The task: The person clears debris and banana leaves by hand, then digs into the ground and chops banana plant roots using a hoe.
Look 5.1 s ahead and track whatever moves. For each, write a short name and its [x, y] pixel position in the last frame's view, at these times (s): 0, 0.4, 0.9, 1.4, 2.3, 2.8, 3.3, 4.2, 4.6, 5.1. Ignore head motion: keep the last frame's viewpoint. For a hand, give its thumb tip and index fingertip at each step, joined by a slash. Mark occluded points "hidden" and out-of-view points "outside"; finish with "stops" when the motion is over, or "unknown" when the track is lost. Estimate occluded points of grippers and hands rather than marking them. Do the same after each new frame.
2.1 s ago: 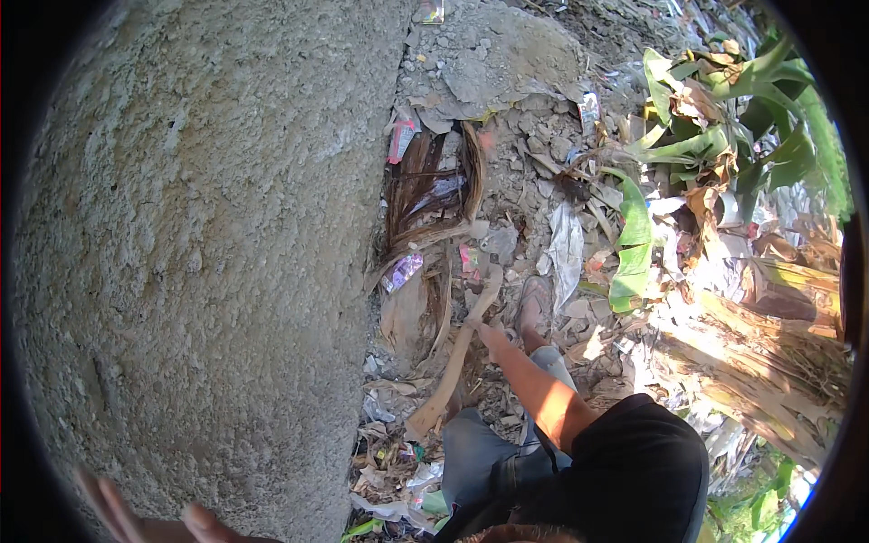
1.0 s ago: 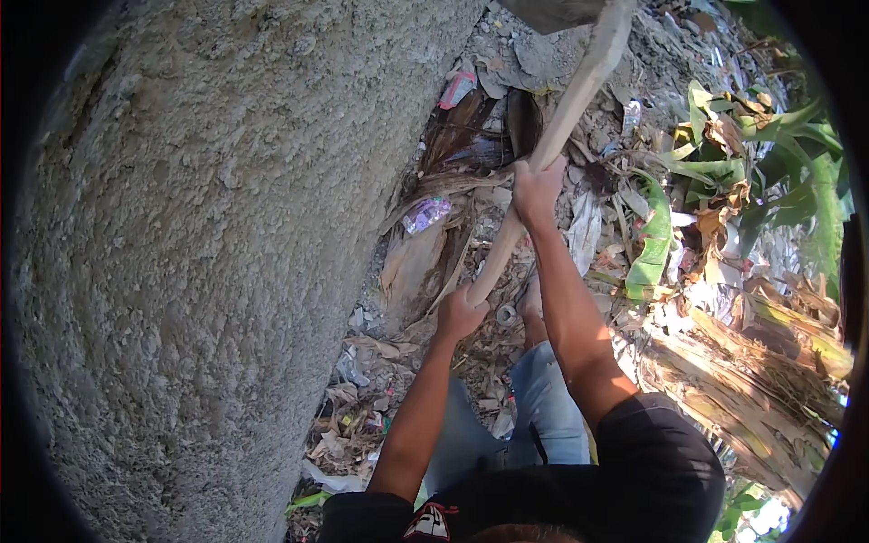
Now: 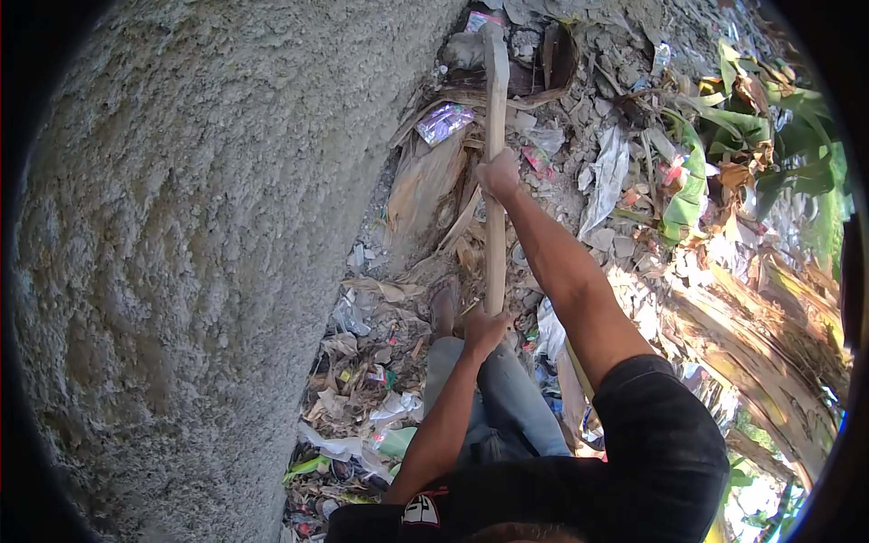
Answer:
hoe with wooden handle: [496, 156] [506, 201] [522, 237] [514, 246] [583, 225] [470, 186] [536, 170] [480, 188] [529, 190] [497, 202]
clump of dried brown banana leaves: [482, 88] [487, 129] [489, 176] [487, 186] [452, 254] stops
pink and white wrapper: [481, 22] [487, 50] [496, 102] [495, 116] [462, 207] stops
left hand: [509, 315]/[499, 316] [516, 362]/[510, 362] [524, 391]/[516, 386] [509, 396]/[500, 390] [500, 384]/[490, 369] [482, 338]/[472, 333] [480, 326]/[467, 316] [475, 330]/[465, 324] [461, 334]/[453, 324] [476, 320]/[470, 311]
right hand: [482, 167]/[501, 159] [493, 224]/[515, 208] [507, 263]/[523, 254] [501, 271]/[517, 260] [545, 264]/[558, 256] [455, 200]/[476, 187] [503, 196]/[518, 189] [465, 199]/[478, 193] [496, 212]/[508, 207] [490, 191]/[499, 187]

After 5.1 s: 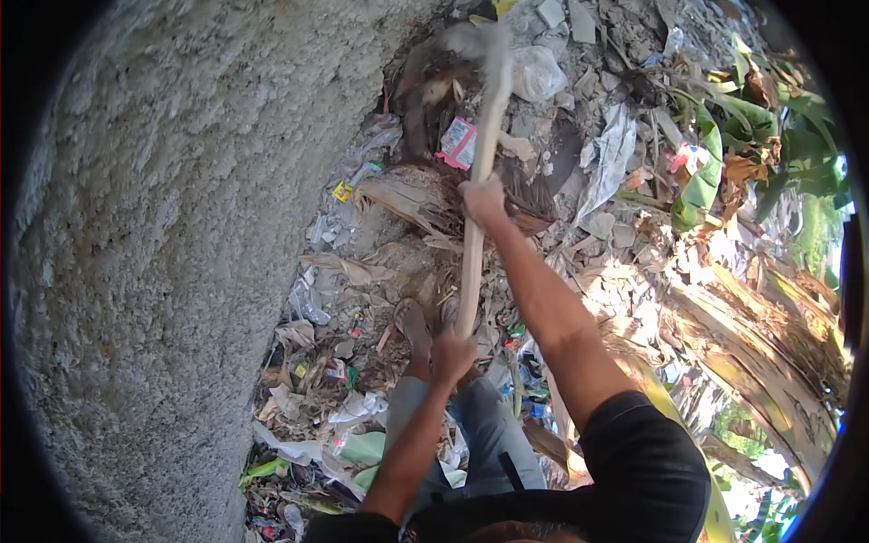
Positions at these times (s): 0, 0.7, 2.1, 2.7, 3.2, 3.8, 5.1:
hoe with wooden handle: [482, 166] [515, 214] [581, 125] [412, 289] [617, 181] [461, 275] [493, 284]
clump of dried brown banana leaves: [437, 204] [437, 204] [437, 204] [431, 234] [447, 241] [426, 242] [403, 264]
left hand: [451, 311]/[443, 300] [451, 398]/[437, 389] [462, 314]/[451, 298] [395, 458]/[381, 453] [489, 359]/[480, 344] [391, 442]/[380, 431] [483, 408]/[473, 398]
right hand: [474, 152]/[484, 150] [481, 253]/[492, 247] [525, 147]/[545, 145] [390, 317]/[398, 311] [571, 193]/[586, 193] [432, 296]/[442, 295] [477, 240]/[477, 245]

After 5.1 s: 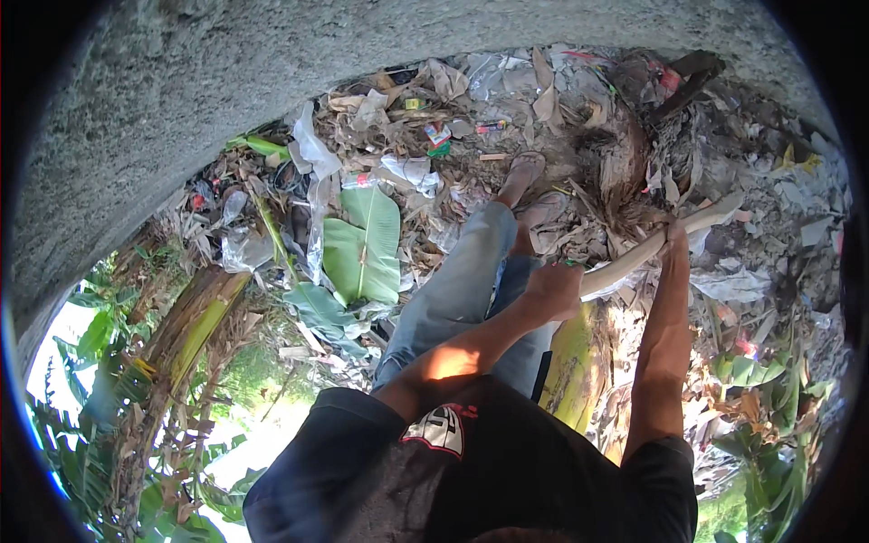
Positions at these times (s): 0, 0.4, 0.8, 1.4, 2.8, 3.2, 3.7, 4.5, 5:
hoe with wooden handle: [652, 247] [653, 234] [641, 227] [645, 238] [561, 250] [690, 272] [555, 212] [561, 206] [564, 202]
clump of dried brown banana leaves: [621, 163] [621, 163] [621, 163] [621, 163] [586, 168] [570, 167] [541, 156] [523, 157] [531, 158]
left hand: [569, 294]/[569, 280] [580, 273]/[579, 261] [572, 263]/[572, 249] [573, 279]/[575, 265] [434, 287]/[430, 270] [562, 272]/[567, 250] [465, 267]/[461, 242] [501, 249]/[503, 226] [490, 244]/[495, 219]
right hand: [660, 214]/[656, 215] [671, 204]/[672, 208] [667, 197]/[667, 200] [669, 204]/[671, 208] [571, 227]/[571, 231] [709, 252]/[703, 256] [557, 193]/[556, 198] [565, 191]/[561, 196] [567, 185]/[565, 191]

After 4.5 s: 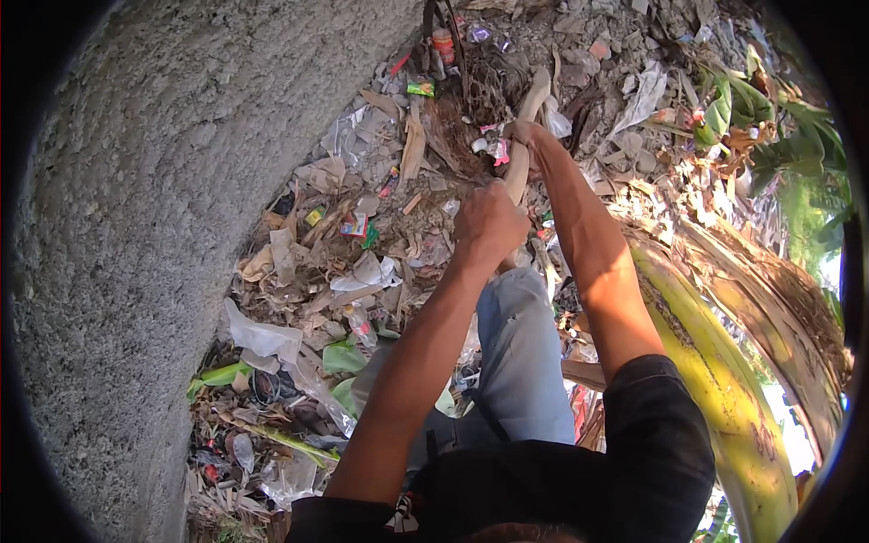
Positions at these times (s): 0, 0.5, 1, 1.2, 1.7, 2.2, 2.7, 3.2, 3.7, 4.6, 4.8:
hoe with wooden handle: [520, 147] [516, 147] [510, 174] [474, 206] [425, 287] [374, 336] [482, 197] [381, 359] [329, 450] [522, 102] [471, 168]
clump of dried brown banana leaves: [459, 136] [460, 140] [462, 146] [444, 158] [441, 208] [433, 260] [383, 294] [362, 303] [344, 321] [372, 289] [372, 289]
crumpled white plastic bag: [557, 122] [557, 122] [557, 122] [557, 122] [532, 139] stops
left hand: [523, 216]/[501, 201] [509, 225]/[488, 207] [492, 262]/[473, 251] [440, 295]/[427, 281] [364, 414]/[350, 410] [387, 493]/[379, 493] [470, 303]/[454, 295] [362, 483]/[351, 483] outside [492, 204]/[478, 193] [443, 292]/[429, 280]
right hand: [504, 145]/[507, 151] [498, 145]/[502, 150] [501, 145]/[504, 153] [483, 171]/[485, 174] [403, 279]/[409, 281] [356, 396]/[367, 373] [496, 172]/[512, 169] [366, 356]/[374, 350] [336, 501]/[344, 482] [519, 83]/[533, 87] [456, 166]/[472, 165]

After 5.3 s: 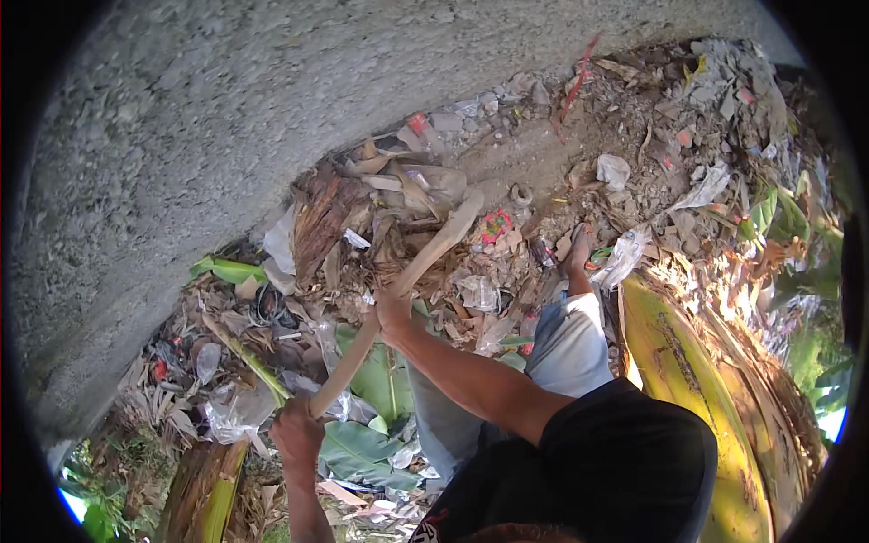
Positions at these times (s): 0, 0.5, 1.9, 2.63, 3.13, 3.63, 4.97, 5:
hoe with wooden handle: [390, 299] [370, 314] [533, 224] [495, 235] [596, 209] [441, 269] [434, 204] [429, 209]
clump of dried brown banana leaves: [401, 251] [379, 262] [415, 249] [415, 249] [415, 249] [402, 251] stops
crumpled white plastic bag: [612, 171] [612, 171] [612, 171] [612, 171] [601, 171] [501, 208] [339, 232] [339, 232]
left hand: [311, 416]/[305, 412] [329, 480]/[322, 477] [485, 302]/[475, 289] [442, 409]/[431, 404] [564, 266]/[557, 251] [374, 377]/[365, 363] [382, 287]/[375, 269] [373, 297]/[366, 281]
right hand: [372, 293]/[376, 294] [341, 352]/[354, 340] [531, 216]/[530, 220] [474, 269]/[482, 265] [600, 204]/[603, 212] [436, 253]/[438, 257] [431, 186]/[433, 188] [425, 194]/[428, 196]

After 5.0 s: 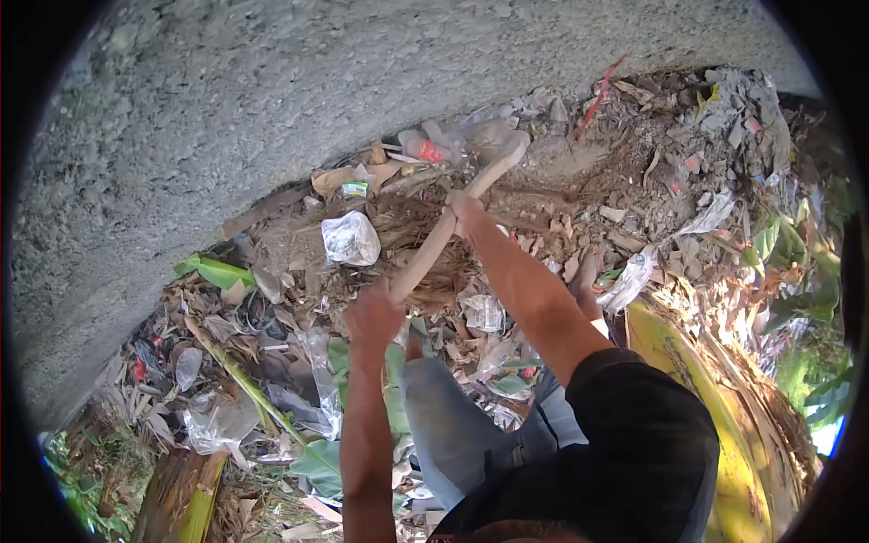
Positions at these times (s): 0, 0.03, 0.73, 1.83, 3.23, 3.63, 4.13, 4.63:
hoe with wooden handle: [454, 217] [448, 222] [297, 387] [479, 321] [515, 246] [542, 236] [583, 212] [608, 217]
left hand: [394, 305]/[386, 284] [384, 316]/[377, 297] outside [441, 394]/[434, 390] [482, 354]/[463, 336] [506, 315]/[483, 306] [574, 265]/[561, 257] unknown
right hand: [447, 198]/[448, 201] [441, 206]/[443, 208] [282, 440]/[291, 429] [419, 162]/[412, 151] [319, 383]/[303, 346] [681, 311]/[685, 308] [620, 273]/[607, 273] [584, 246]/[577, 247]

